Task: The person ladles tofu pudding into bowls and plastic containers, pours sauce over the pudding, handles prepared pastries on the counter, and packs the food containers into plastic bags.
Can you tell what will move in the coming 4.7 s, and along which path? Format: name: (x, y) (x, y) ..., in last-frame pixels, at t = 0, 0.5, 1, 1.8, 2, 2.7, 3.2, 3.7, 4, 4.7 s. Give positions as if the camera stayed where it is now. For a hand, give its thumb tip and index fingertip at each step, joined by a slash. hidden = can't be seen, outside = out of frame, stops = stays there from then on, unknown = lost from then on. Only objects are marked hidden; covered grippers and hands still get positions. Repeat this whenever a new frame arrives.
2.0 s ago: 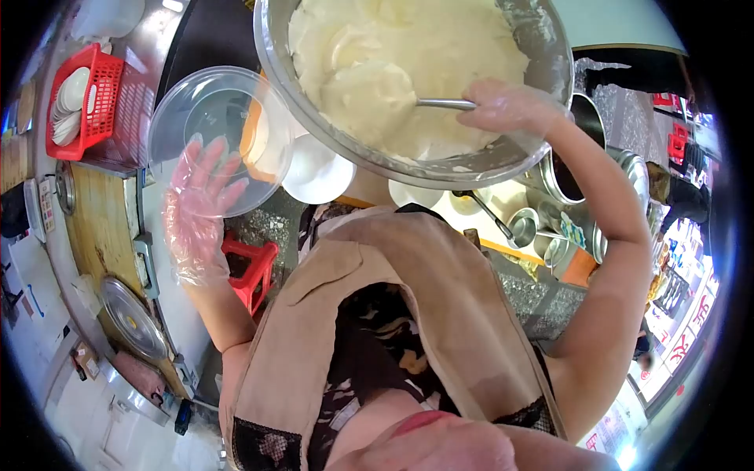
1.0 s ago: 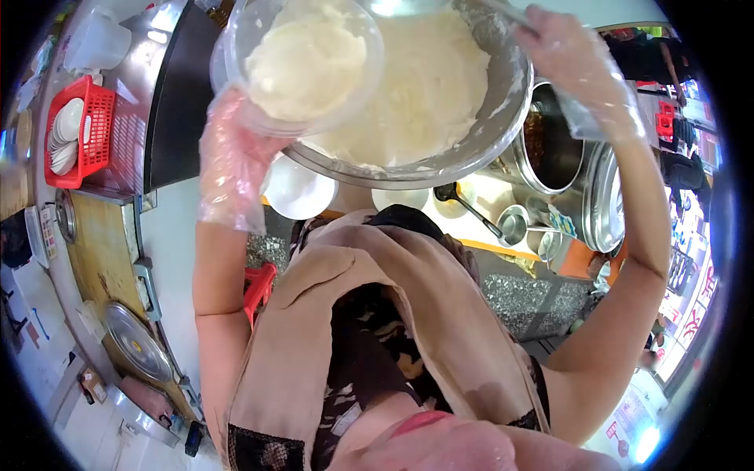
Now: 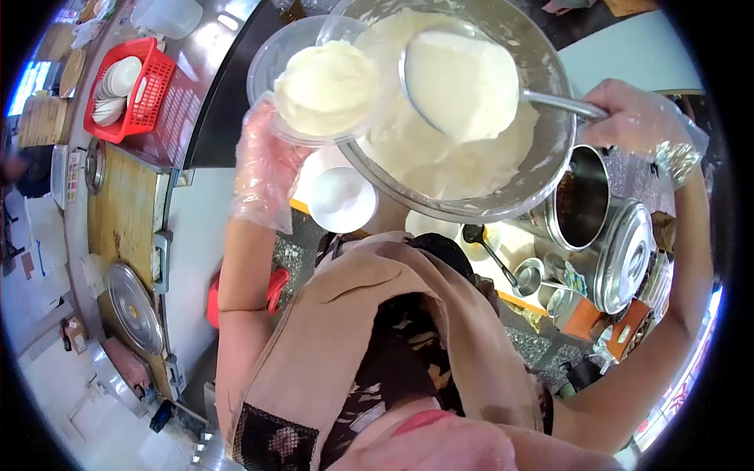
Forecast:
clear plastic takeaway container: (320, 82) (408, 100) (341, 109) (302, 164) (313, 164) (442, 152) (331, 120) (318, 129) (340, 111) (443, 153)
flat metal scoop ladle: (485, 89) (542, 50) (439, 141) (448, 153) (468, 123) (514, 106) (471, 138) (458, 161) (507, 116) (508, 258)
left hand: (260, 94)/(296, 92) (350, 98)/(371, 90) (285, 146)/(300, 135) (259, 189)/(290, 158) (269, 190)/(293, 160) (379, 143)/(406, 131) (263, 139)/(286, 123) (250, 153)/(283, 131) (282, 136)/(307, 117) (378, 138)/(398, 127)
right hand: (588, 138)/(592, 119) (597, 115)/(605, 100) (507, 160)/(513, 156) (529, 169)/(534, 162) (552, 142)/(557, 138) (598, 186)/(608, 158) (537, 154)/(546, 151) (517, 159)/(525, 154) (598, 158)/(598, 138) (525, 294)/(528, 293)

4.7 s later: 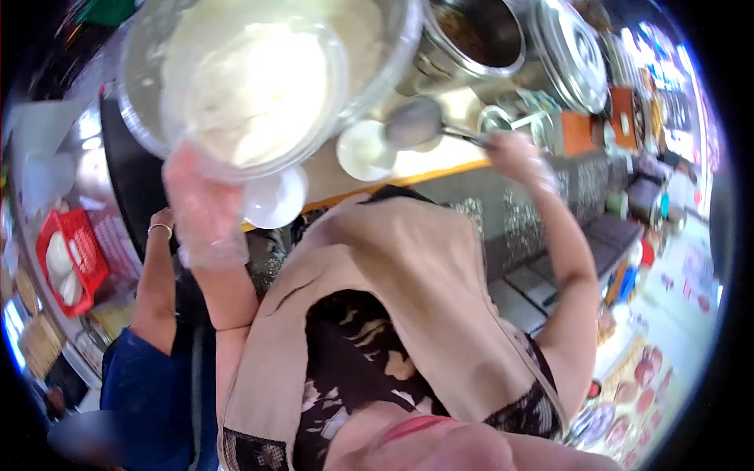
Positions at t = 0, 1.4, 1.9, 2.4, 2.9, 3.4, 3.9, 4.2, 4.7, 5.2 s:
clear plastic takeaway container: (257, 92) (445, 116) (455, 96) (471, 66) (476, 51) stops
flat metal scoop ladle: (429, 125) (361, 150) stops
black sauce ladle: hidden (463, 16) (465, 40) (488, 21) (529, 10) (518, 31) (490, 37) (472, 24) (527, 12) (522, 36)
left hand: (179, 141)/(206, 111) (432, 137)/(417, 120) (438, 117)/(430, 101) (456, 82)/(450, 68) (461, 62)/(455, 54) (466, 61)/(457, 57) (471, 59)/(464, 57) (469, 59)/(461, 59) stops
right hand: (489, 146)/(494, 143) (516, 44)/(519, 44) (529, 54)/(525, 51) (557, 49)/(552, 45) (600, 48)/(598, 48) (596, 86)/(595, 71) (535, 41)/(534, 40) (532, 41)/(531, 41) (604, 64)/(599, 58) (584, 112)/(586, 101)

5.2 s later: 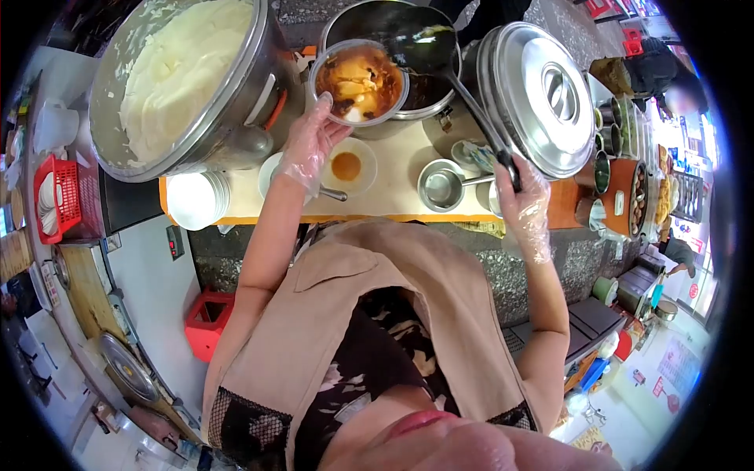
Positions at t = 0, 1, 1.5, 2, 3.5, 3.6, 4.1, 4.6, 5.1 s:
clear plastic takeaway container: (359, 84) (500, 203) (563, 203) (563, 186) hidden hidden (563, 185) stops
black sauce ladle: (445, 68) (354, 170) stops
clear round plastic lid: hidden hidden hidden hidden outside outside (432, 441) (531, 367) (572, 314)
left hand: (325, 98)/(335, 99) (511, 214)/(502, 199) (559, 203)/(555, 202) (556, 182)/(553, 181) (439, 422)/(442, 418) (440, 423)/(443, 419) (451, 419)/(456, 414) (518, 360)/(529, 347) (566, 308)/(563, 308)
right hand: (500, 168)/(508, 154) (528, 224)/(518, 217) (592, 218)/(582, 203) (591, 201)/(586, 193) outside outside (416, 468)/(419, 469) (535, 378)/(536, 380) (576, 322)/(576, 321)

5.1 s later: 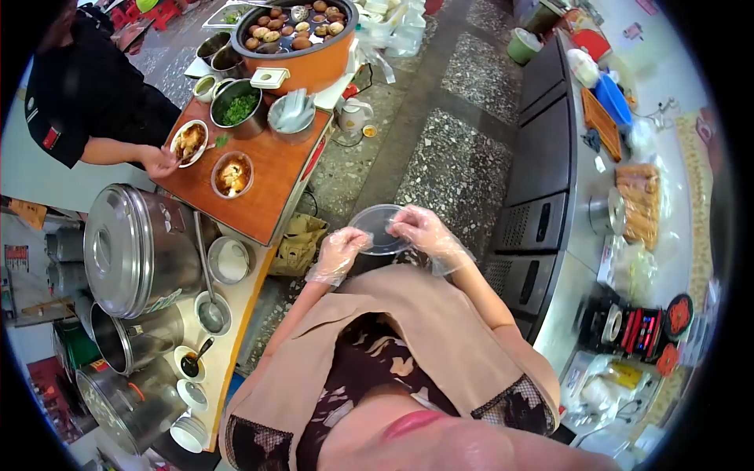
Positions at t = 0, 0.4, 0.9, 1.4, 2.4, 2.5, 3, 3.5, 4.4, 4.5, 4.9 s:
clear round plastic lid: (381, 228) (412, 126) (439, 91) (474, 123) (646, 193) (648, 206) (641, 203) (640, 204) (647, 180) (661, 170) (645, 117)
clear plastic bag: hidden hidden hidden hidden hidden hidden (661, 157) (663, 161) (670, 121) (662, 102) (626, 72)
left hand: (361, 238)/(364, 241) (397, 140)/(399, 145) (429, 100)/(428, 105) (460, 123)/(457, 128) (635, 150)/(632, 149) (652, 147)/(651, 146) (669, 155)/(667, 155) (667, 160)/(668, 160) (670, 97)/(670, 99) (659, 76)/(660, 79) (611, 29)/(610, 32)
right hand: (396, 226)/(397, 224) (423, 108)/(419, 109) (439, 76)/(437, 76) (483, 99)/(482, 102) (645, 192)/(644, 192) (648, 207)/(647, 208) (643, 204)/(642, 205) (643, 205)/(642, 206) (655, 185)/(657, 200) (658, 177)/(665, 175) (641, 91)/(652, 90)

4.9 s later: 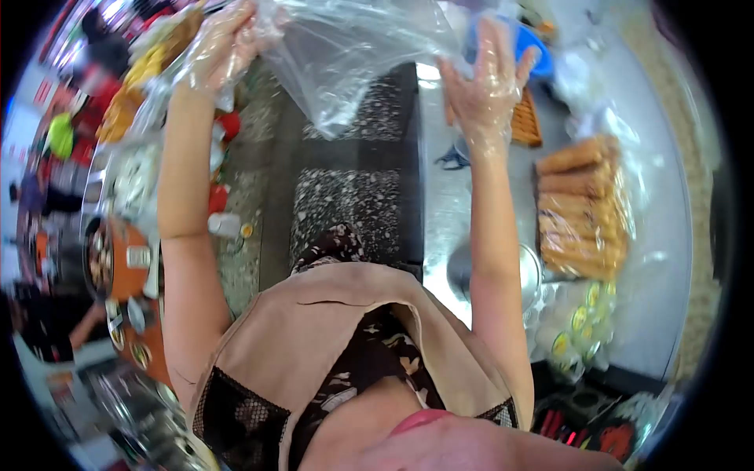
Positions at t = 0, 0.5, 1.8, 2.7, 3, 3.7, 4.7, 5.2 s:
clear round plastic lid: (477, 132) hidden (115, 330) (118, 324) (114, 334) (123, 336) stops
clear plastic bag: (348, 57) (141, 292) (127, 362) (122, 352) (124, 365) (129, 363) stops
left hand: (242, 5)/(261, 2) (131, 290)/(112, 285) (85, 420)/(76, 417) (77, 428)/(65, 416) unknown
right hand: (444, 56)/(479, 25) (154, 281)/(158, 282) (122, 335)/(125, 332) (123, 334)/(128, 331) (120, 344)/(124, 341) (130, 346)/(133, 344) (129, 350)/(132, 348) (130, 343)/(134, 341)

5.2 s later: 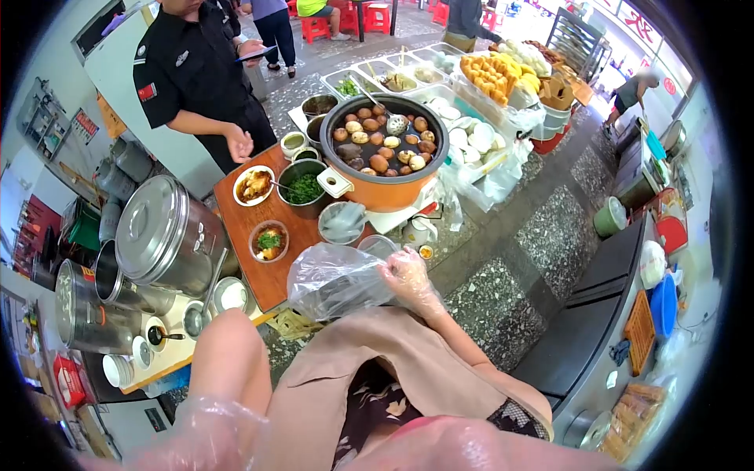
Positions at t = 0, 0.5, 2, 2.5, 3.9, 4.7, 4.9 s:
clear plastic takeaway container: (269, 241) (269, 241) (269, 241) (269, 241) (276, 246) (276, 269) (278, 259)
clear round plastic lid: (377, 251) (377, 255) (284, 240) (259, 237) (270, 241) (269, 261) (272, 253)
clear plastic bag: (332, 281) (340, 290) (269, 319) (266, 295) (226, 267) (254, 262) (259, 257)
right hand: (381, 267)/(390, 271) (384, 269)/(394, 274) (294, 225)/(294, 224) (262, 228)/(266, 212) (279, 244)/(287, 246) (287, 268)/(287, 269) (288, 262)/(288, 263)

